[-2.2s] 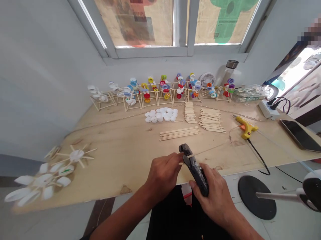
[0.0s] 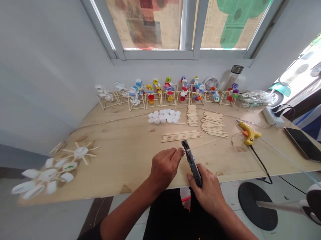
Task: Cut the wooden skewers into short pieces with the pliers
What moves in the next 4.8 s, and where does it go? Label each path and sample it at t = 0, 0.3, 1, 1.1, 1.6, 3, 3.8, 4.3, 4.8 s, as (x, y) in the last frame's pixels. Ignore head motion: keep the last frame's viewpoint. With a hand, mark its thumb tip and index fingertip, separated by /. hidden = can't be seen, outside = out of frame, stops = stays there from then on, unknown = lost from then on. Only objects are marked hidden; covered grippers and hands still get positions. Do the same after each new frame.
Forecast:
black pliers: (192, 163) (193, 166) (192, 165) (191, 164) (187, 161) (186, 167) (186, 168) (185, 161) (186, 160)
wooden skewer: (196, 148) (197, 151) (196, 149) (196, 148) (191, 144) (189, 151) (188, 153) (186, 145) (187, 142)
left hand: (182, 155)/(183, 154) (182, 159)/(185, 158) (179, 156)/(183, 156) (178, 155)/(182, 155) (177, 150)/(179, 150) (173, 158)/(176, 154) (173, 161)/(175, 166) (172, 153)/(176, 152) (172, 147)/(176, 147)
right hand: (190, 174)/(192, 176) (191, 177)/(192, 176) (190, 176)/(192, 177) (189, 174)/(193, 178) (187, 170)/(191, 175) (186, 179)/(186, 175) (187, 180)/(187, 178) (186, 172)/(188, 175) (186, 170)/(188, 173)

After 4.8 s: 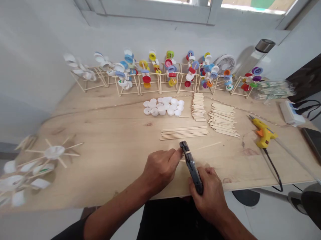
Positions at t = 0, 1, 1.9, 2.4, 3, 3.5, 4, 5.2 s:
wooden skewer: (197, 150) (198, 157) (198, 152) (200, 159) (199, 153) stops
left hand: (177, 156)/(181, 154) (178, 167)/(184, 164) (180, 162)/(182, 157) (184, 169)/(187, 166) (181, 161)/(184, 156) (180, 163)/(185, 158) (184, 159)/(182, 167) (183, 160)/(186, 160)
right hand: (192, 180)/(195, 185) (192, 188)/(193, 189) (192, 183)/(192, 184) (193, 188)/(194, 188) (191, 181)/(194, 186) (191, 186)/(193, 185) (191, 182)/(195, 187) (194, 182)/(196, 186)

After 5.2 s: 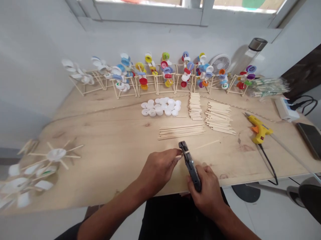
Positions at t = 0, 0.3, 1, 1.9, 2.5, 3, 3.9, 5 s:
black pliers: (190, 165) (190, 163) (185, 167) (191, 183) (186, 181) (191, 177) (215, 185) (213, 185)
wooden skewer: (195, 149) (193, 148) (189, 156) (192, 159) (189, 172) (196, 173) (158, 156) (165, 160)
left hand: (179, 157)/(182, 158) (180, 157)/(182, 156) (167, 173)/(171, 168) (166, 149)/(167, 157) (210, 166)/(195, 169) (218, 167)/(207, 175) (164, 156)/(165, 154) (172, 162)/(176, 164)
right hand: (191, 178)/(193, 182) (191, 177)/(193, 180) (191, 183)/(193, 184) (192, 203)/(198, 212) (190, 197)/(196, 201) (196, 188)/(201, 189) (215, 201)/(215, 193) (213, 201)/(212, 192)

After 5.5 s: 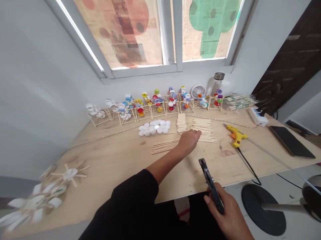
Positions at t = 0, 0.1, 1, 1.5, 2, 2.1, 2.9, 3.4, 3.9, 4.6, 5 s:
black pliers: (211, 185) (214, 184) (214, 182) (205, 185) (206, 188) (207, 187) (199, 187) (199, 188) (200, 188) (198, 187) (190, 183)
wooden skewer: hidden hidden hidden (167, 134) (164, 134) (158, 133) (144, 150) (147, 151) (151, 149) (154, 148) (164, 158)
left hand: (196, 138)/(199, 137) (199, 135)/(201, 136) (187, 137)/(190, 134) (167, 141)/(167, 140) (163, 139)/(165, 140) (157, 140)/(161, 140) (152, 159)/(155, 159) (156, 159)/(159, 159) (160, 159)/(162, 161) (160, 162)/(163, 162) (163, 179)/(165, 185)
right hand: (207, 196)/(206, 193) (209, 196)/(208, 196) (208, 194)/(207, 192) (199, 199)/(200, 194) (199, 202)/(201, 201) (199, 201)/(201, 200) (192, 204)/(194, 201) (193, 204)/(195, 201) (195, 203)/(197, 201) (193, 202)/(195, 200) (189, 201)/(189, 194)

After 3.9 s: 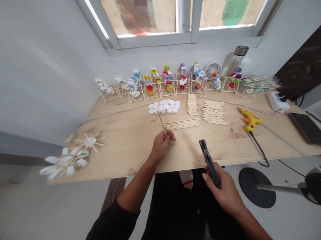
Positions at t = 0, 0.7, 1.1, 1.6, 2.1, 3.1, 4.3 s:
black pliers: (210, 163) (208, 162) (200, 158) (198, 157) (197, 156) (199, 154) (193, 148)
wooden skewer: (163, 125) (167, 124) (179, 132) (189, 144) (189, 145) (192, 143) (195, 134)
left hand: (171, 135)/(173, 137) (172, 137)/(175, 138) (177, 150)/(179, 156) (176, 157)/(182, 163) (177, 160)/(181, 166) (176, 156)/(182, 161) (180, 141)/(185, 138)
right hand: (205, 174)/(205, 173) (203, 173)/(204, 172) (199, 172)/(199, 167) (198, 170)/(198, 164) (197, 169)/(196, 161) (194, 167)/(197, 168) (191, 157)/(194, 163)

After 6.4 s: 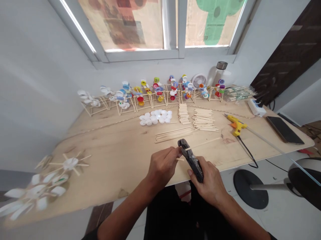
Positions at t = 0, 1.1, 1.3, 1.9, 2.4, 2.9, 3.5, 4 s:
black pliers: (191, 159) (189, 154) (188, 153) (189, 156) (190, 157) (191, 158) (189, 157) (188, 156)
wooden skewer: (197, 145) (193, 140) (192, 139) (194, 141) (195, 142) (195, 143) (193, 141) (190, 142)
left hand: (176, 155)/(183, 154) (178, 148)/(181, 146) (177, 147)/(180, 144) (177, 150)/(181, 144) (177, 150)/(182, 148) (178, 151)/(182, 155) (177, 150)/(180, 153) (176, 150)/(179, 154)
right hand: (191, 170)/(192, 164) (188, 164)/(192, 168) (187, 163)/(192, 167) (188, 170)/(191, 169) (189, 170)/(191, 167) (189, 169)/(194, 170) stops

